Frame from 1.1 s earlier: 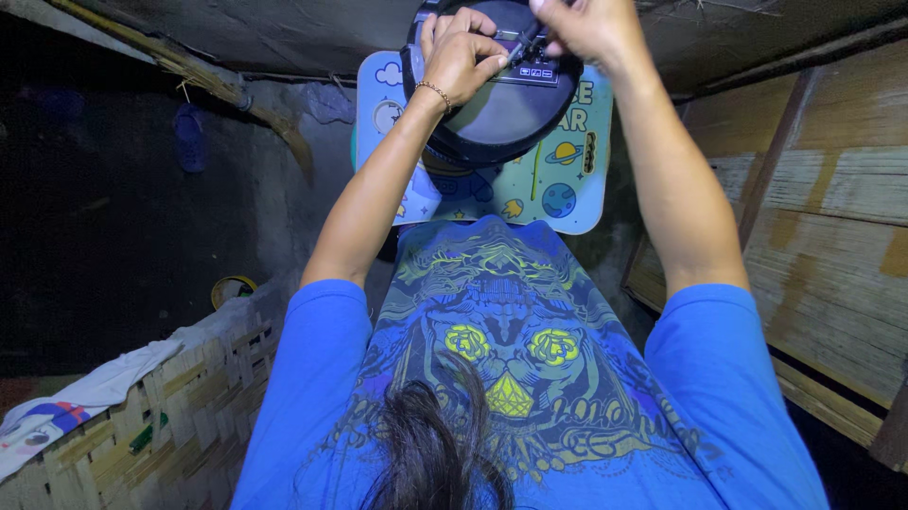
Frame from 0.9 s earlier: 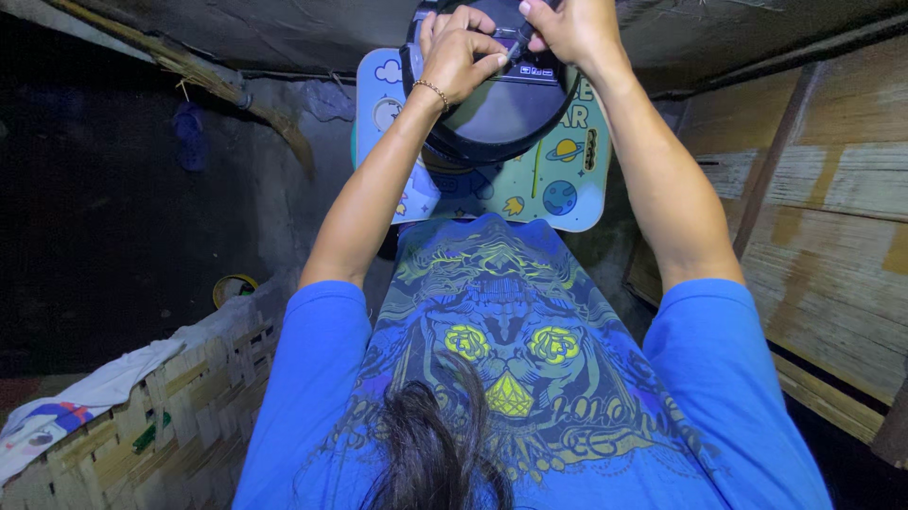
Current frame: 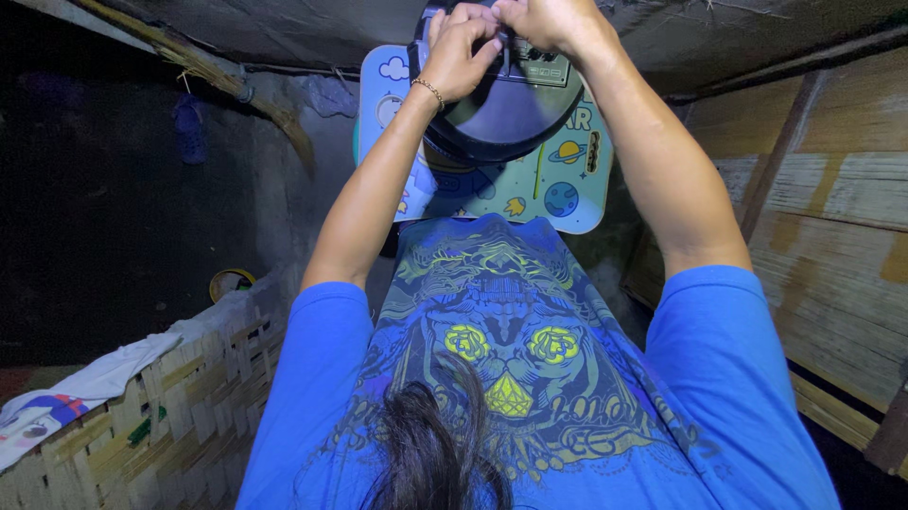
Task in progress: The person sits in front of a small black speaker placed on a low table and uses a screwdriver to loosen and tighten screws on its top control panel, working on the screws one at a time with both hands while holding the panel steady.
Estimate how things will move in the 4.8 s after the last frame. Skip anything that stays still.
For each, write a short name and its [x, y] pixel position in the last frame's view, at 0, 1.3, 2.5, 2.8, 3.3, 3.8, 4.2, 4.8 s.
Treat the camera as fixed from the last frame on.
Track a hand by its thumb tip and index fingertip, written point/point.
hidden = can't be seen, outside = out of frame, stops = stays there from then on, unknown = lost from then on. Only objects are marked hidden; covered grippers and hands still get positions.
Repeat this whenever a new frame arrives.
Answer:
black-handled screwdriver: [508, 31] [531, 78] [538, 76] [541, 73] [543, 62] [547, 71] [544, 74] [509, 50]
left hand: [502, 43]/[498, 34] [491, 58]/[503, 42] [491, 71]/[503, 50] [491, 76]/[501, 53] [493, 72]/[504, 49] [494, 71]/[504, 48] [493, 70]/[505, 49] [490, 73]/[495, 52]
right hand: [481, 1]/[494, 3] [518, 90]/[530, 68] [549, 81]/[548, 64] [553, 74]/[546, 63] [572, 67]/[560, 53] [566, 76]/[558, 58] [561, 78]/[555, 61] [511, 36]/[490, 35]

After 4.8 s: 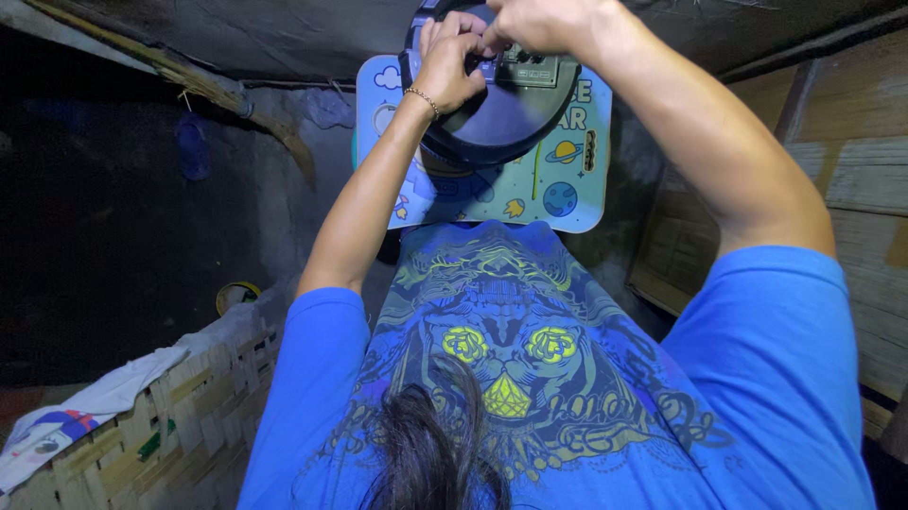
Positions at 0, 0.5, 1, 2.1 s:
black round speaker: [499, 91] [496, 93] [491, 93] [485, 79]
black-handled screwdriver: [498, 54] [544, 43] [535, 43] [505, 69]
left hand: [482, 77]/[486, 57] [480, 73]/[489, 51] [479, 77]/[469, 24] [433, 68]/[428, 49]
right hand: [499, 40]/[479, 40] [556, 52]/[553, 34] [546, 57]/[547, 31] [496, 73]/[499, 59]

